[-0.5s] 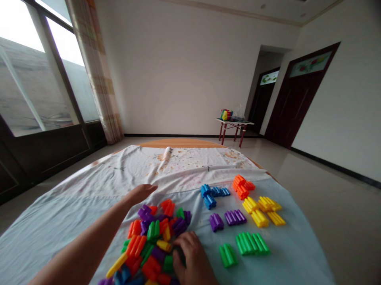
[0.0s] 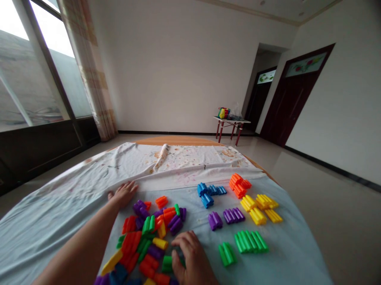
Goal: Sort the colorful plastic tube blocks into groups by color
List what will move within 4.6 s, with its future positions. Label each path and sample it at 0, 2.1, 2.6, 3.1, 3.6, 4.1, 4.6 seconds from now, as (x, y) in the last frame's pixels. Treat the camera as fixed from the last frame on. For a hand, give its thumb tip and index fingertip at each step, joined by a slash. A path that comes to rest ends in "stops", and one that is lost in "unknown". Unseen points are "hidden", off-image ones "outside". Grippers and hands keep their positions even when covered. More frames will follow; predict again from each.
green tube block: (168, 264) (195, 253) (203, 281) (232, 248) (230, 253) stops
small purple tube block: hidden outside outside outside outside outside (171, 282)
right hand: (178, 253)/(172, 248) (197, 265)/(188, 241) outside/(195, 273) (237, 257)/(223, 239) (233, 263)/(219, 244) (176, 274)/(170, 258) outside/(168, 272)

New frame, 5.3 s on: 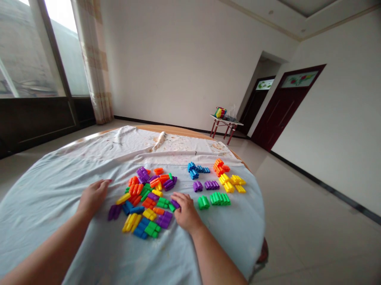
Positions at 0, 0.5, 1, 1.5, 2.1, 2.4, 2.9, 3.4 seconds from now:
small purple tube block: (175, 203) (177, 205) (180, 208) (204, 181) (211, 181) (209, 183) stops
right hand: (180, 210)/(170, 197) (178, 212)/(171, 197) (182, 213)/(174, 201) (204, 187)/(202, 176) (215, 185)/(209, 178) (213, 181)/(207, 174) (169, 213)/(166, 205) (166, 233)/(168, 217)

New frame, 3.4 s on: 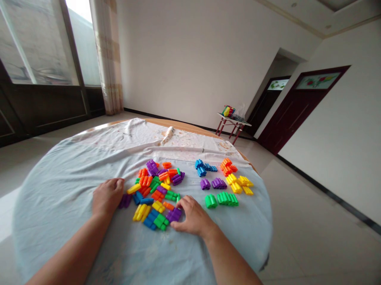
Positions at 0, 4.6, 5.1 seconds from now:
purple tube block: (174, 215) (225, 182) (225, 182)
right hand: (173, 226)/(175, 211) (228, 185)/(222, 175) (228, 185)/(223, 177)

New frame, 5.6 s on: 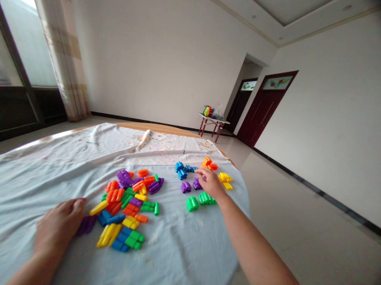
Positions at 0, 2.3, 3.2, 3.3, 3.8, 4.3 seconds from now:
single orange tube: (141, 219) (180, 192) (147, 233) stops
single green tube: (157, 208) (157, 208) (160, 213) (161, 212) (166, 211) (171, 209)
right hand: (201, 176)/(194, 172) (183, 195)/(183, 193) (156, 210)/(154, 210) (149, 209)/(143, 208) (136, 219)/(138, 210) (116, 204)/(111, 194)

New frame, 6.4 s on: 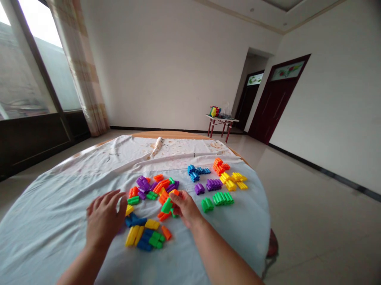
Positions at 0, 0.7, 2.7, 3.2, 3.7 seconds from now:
orange tube block: (174, 198) (187, 188) (226, 165) stops
long green tube block: (167, 206) (172, 208) (166, 218) stops
left hand: (126, 199)/(127, 195) (171, 209)/(167, 216) unknown
right hand: (172, 193)/(174, 194) (185, 184)/(187, 184) (231, 154)/(231, 155) (175, 203)/(170, 203) (168, 201)/(166, 192)

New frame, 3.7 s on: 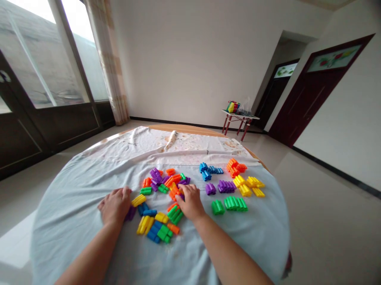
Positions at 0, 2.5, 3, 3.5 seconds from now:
short orange tube block: (175, 192) (240, 165) (241, 165) hidden
right hand: (178, 197)/(176, 188) (245, 163)/(242, 163) (245, 167)/(244, 163) (235, 162)/(230, 155)

